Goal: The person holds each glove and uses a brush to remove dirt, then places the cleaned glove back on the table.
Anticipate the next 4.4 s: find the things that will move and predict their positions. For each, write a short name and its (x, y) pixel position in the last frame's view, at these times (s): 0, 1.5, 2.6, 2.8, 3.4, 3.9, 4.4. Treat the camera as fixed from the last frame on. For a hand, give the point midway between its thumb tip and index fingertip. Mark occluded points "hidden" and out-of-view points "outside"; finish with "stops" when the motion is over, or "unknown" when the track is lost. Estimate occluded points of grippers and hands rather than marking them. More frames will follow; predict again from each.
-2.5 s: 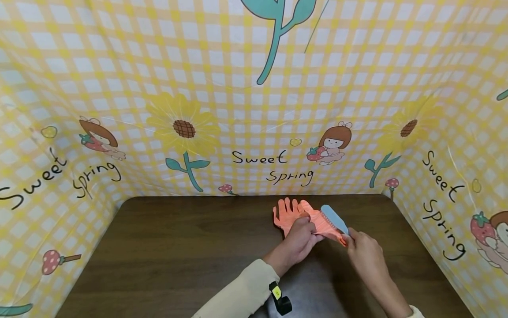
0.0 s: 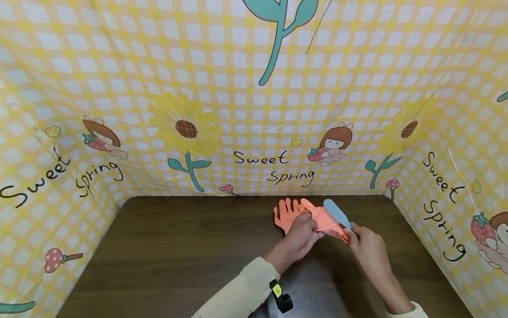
light blue cleaning brush: (342, 219) (337, 222) (336, 226) (339, 225) (334, 228) (340, 225) (338, 221)
right hand: (338, 225) (335, 229) (332, 232) (335, 231) (331, 233) (337, 231) (332, 229)

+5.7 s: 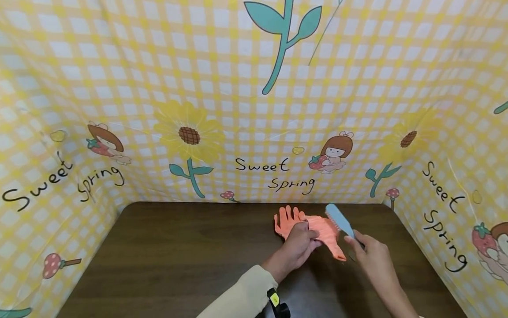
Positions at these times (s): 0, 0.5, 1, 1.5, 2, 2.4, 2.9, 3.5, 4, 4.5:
light blue cleaning brush: (344, 224) (338, 227) (344, 224) (351, 218) (335, 221) (336, 220) (336, 220) (333, 220) (334, 220) (337, 218)
left hand: (305, 225) (312, 224) (311, 225) (307, 228) (317, 234) (314, 233) (311, 231) (310, 229) (311, 231) (314, 227)
right hand: (339, 233) (334, 234) (338, 231) (340, 228) (325, 232) (325, 231) (326, 232) (323, 232) (322, 231) (325, 227)

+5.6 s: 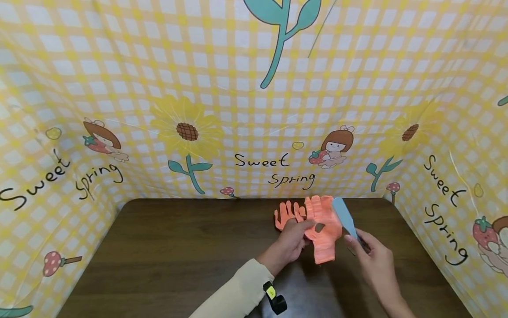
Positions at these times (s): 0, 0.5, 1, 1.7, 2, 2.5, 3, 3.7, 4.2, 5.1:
light blue cleaning brush: (348, 223) (337, 235) (344, 234) (342, 235) (346, 234) (347, 234) (342, 232) (348, 231) (340, 233) (348, 229)
right hand: (337, 230) (330, 242) (339, 241) (338, 242) (340, 244) (339, 243) (336, 240) (339, 239) (335, 240) (342, 237)

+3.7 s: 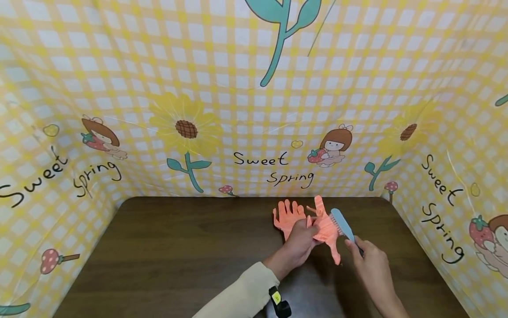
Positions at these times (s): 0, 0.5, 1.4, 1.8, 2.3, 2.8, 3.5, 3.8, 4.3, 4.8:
light blue cleaning brush: (346, 230) (338, 231) (346, 228) (352, 225) (339, 228) (348, 224) (334, 233) (340, 228) (347, 225) (336, 232)

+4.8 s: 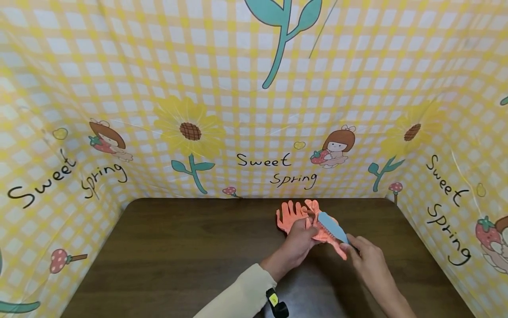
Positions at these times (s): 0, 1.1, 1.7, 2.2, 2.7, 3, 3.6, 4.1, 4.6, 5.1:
orange work glove: (325, 231) (326, 233) (331, 233) (328, 234) (334, 236) (331, 232) stops
light blue cleaning brush: (339, 233) (343, 235) (352, 228) (345, 233) (353, 230) (358, 223) (348, 228) (359, 223) (347, 230) (359, 223)
right hand: (335, 239) (340, 240) (349, 234) (342, 240) (350, 236) (350, 232) (344, 235) (349, 234) (344, 237) (351, 232)

